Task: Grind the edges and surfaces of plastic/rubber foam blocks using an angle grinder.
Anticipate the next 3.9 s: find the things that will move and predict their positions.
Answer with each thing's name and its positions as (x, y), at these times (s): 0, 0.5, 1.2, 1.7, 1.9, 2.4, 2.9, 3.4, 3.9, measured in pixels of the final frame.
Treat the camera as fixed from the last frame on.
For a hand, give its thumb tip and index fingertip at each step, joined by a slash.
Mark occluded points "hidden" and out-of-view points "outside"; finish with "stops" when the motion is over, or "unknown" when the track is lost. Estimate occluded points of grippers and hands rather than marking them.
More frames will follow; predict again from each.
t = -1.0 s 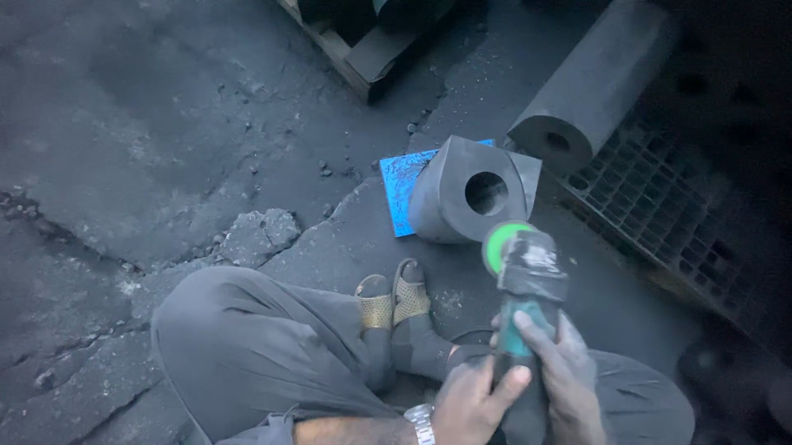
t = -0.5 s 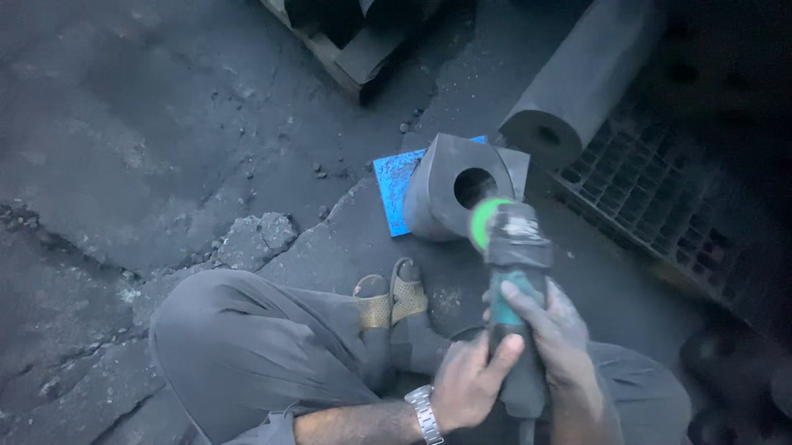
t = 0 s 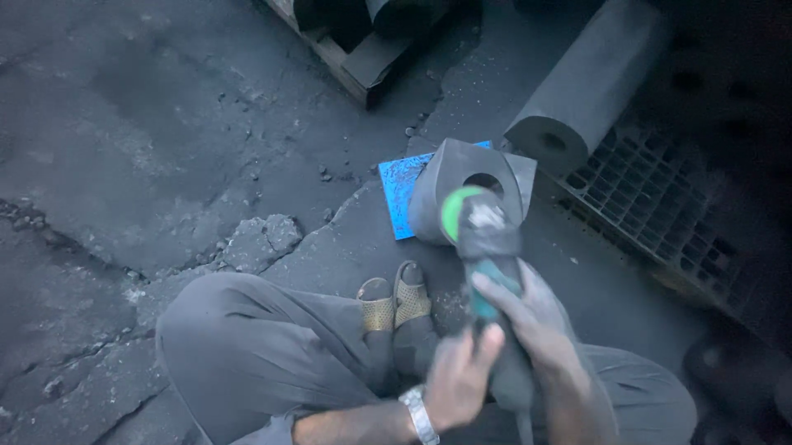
teal angle grinder with green disc: (491, 282) (495, 286) (583, 337) (570, 335) (556, 330) (543, 320) (542, 316) (525, 315) (511, 312)
left hand: (490, 356)/(495, 332) (499, 337)/(495, 352) (490, 245)/(488, 208) (440, 213)/(462, 211) (476, 246)/(469, 218) (541, 353)/(528, 371) (538, 348)/(537, 356) (523, 347)/(533, 345) (512, 344)/(528, 359)
right hand: (484, 283)/(485, 273) (485, 285)/(490, 271) (594, 331)/(572, 319) (573, 331)/(556, 310) (562, 325)/(544, 304) (547, 313)/(531, 302) (540, 307)/(527, 301) (521, 306)/(517, 295) (509, 307)/(508, 293)

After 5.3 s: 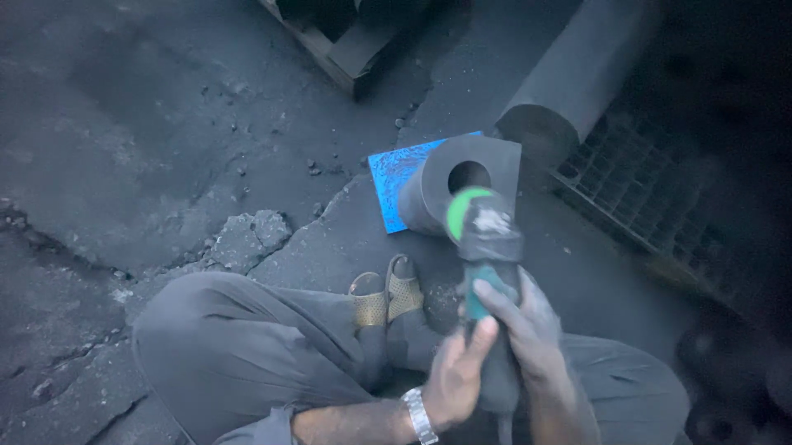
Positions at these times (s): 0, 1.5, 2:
teal angle grinder with green disc: (490, 290) (500, 285) (614, 329)
left hand: (487, 321)/(504, 330) (495, 314)/(510, 323) (539, 293)/(501, 239)
right hand: (483, 287)/(482, 276) (495, 276)/(489, 268) (635, 322)/(609, 300)

